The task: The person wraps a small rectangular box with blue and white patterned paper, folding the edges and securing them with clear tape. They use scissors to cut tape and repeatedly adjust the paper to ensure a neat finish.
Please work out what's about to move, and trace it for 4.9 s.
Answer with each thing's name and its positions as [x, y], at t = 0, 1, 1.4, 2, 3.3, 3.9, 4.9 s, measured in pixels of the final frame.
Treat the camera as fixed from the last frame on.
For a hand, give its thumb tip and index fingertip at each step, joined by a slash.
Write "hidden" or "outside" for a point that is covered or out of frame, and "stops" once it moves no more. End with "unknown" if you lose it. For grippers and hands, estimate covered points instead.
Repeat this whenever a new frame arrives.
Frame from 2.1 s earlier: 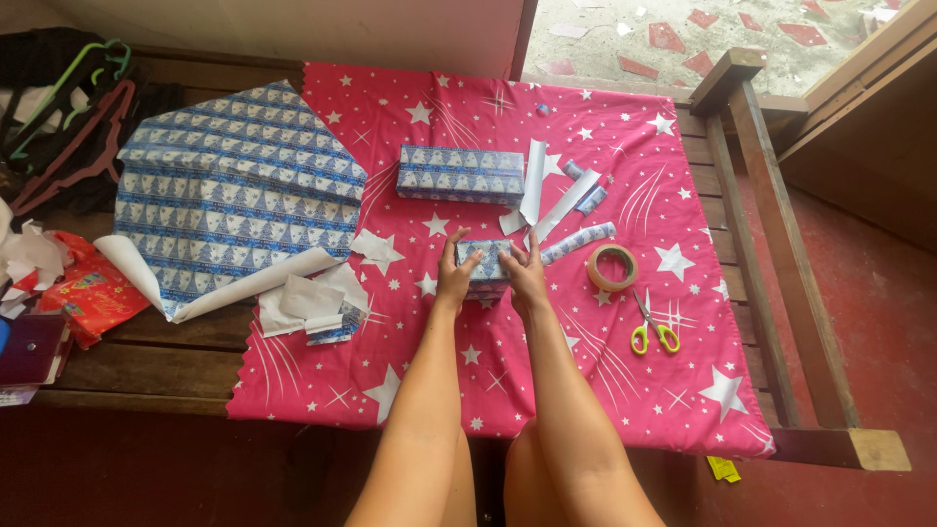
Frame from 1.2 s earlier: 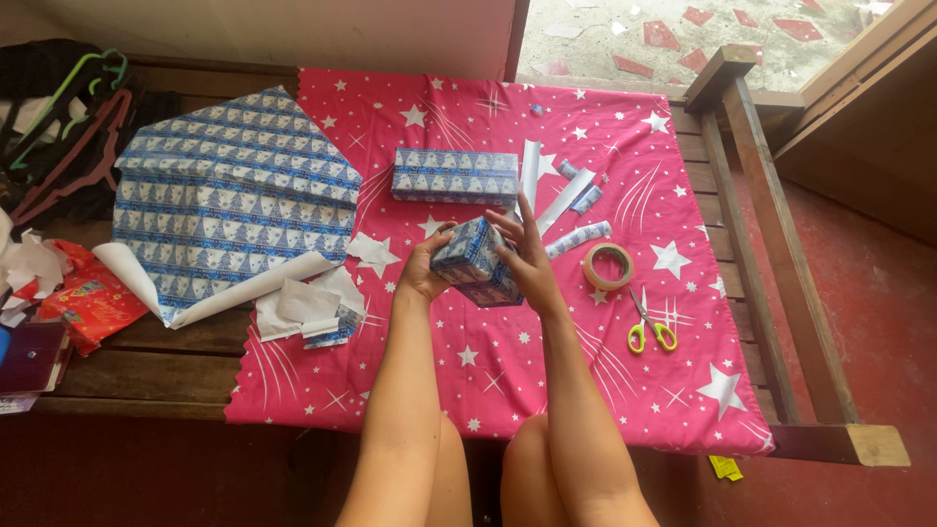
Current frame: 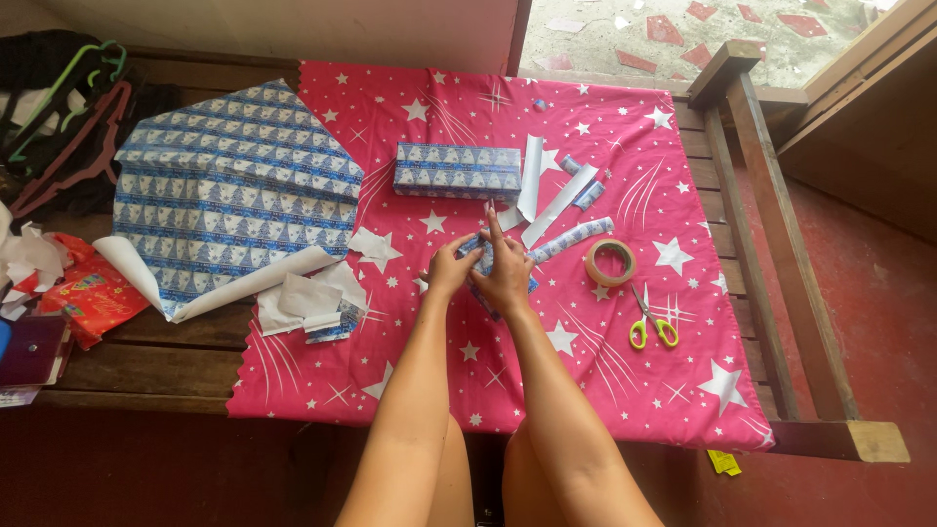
small box wrapped in blue and white paper: [482, 266] [499, 280] [481, 265] [500, 252] [488, 267] [486, 266] [479, 267]
left hand: [482, 252]/[473, 235] [473, 245]/[460, 231] [439, 230]/[428, 226] [495, 251]/[477, 210] [481, 280]/[471, 250] [471, 268]/[465, 258] [470, 258]/[457, 239]
right hand: [471, 273]/[494, 213] [500, 273]/[535, 227] [471, 283]/[513, 213] [511, 264]/[552, 213] [516, 261]/[550, 230] [510, 263]/[545, 223] [502, 251]/[494, 214]

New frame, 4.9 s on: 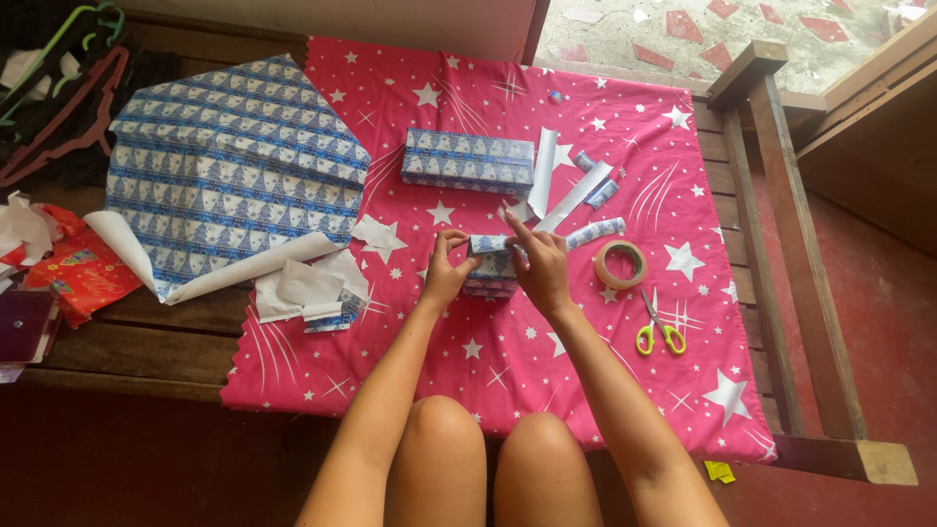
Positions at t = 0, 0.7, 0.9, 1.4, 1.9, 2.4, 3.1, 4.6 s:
left hand: [481, 255]/[467, 235] [479, 260]/[487, 250] [480, 260]/[486, 252] [478, 261]/[486, 253] [490, 267]/[486, 255] [489, 264]/[486, 257] [507, 264]/[483, 217] [505, 307]/[478, 227]
right hand: [516, 250]/[511, 212] [513, 258]/[512, 225] [514, 260]/[514, 225] [514, 262]/[521, 225] [525, 268]/[559, 221] [529, 269]/[565, 233] [538, 262]/[563, 216] [526, 278]/[500, 209]

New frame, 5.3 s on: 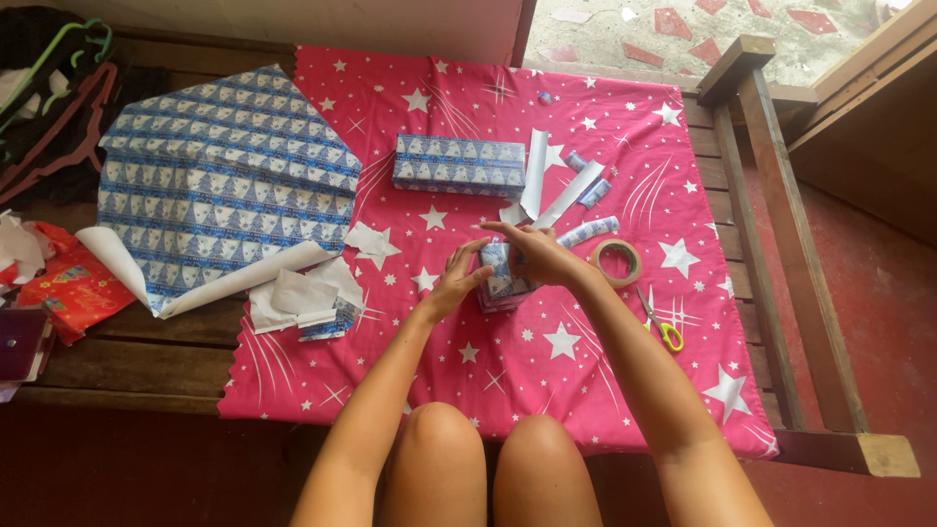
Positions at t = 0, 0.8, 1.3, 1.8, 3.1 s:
left hand: [495, 276]/[484, 235] [504, 282]/[496, 240] [503, 281]/[500, 250] [502, 278]/[494, 237] [504, 277]/[493, 237]
right hand: [512, 273]/[481, 224] [530, 256]/[533, 202] [514, 260]/[509, 205] [500, 276]/[503, 215] [514, 272]/[547, 226]

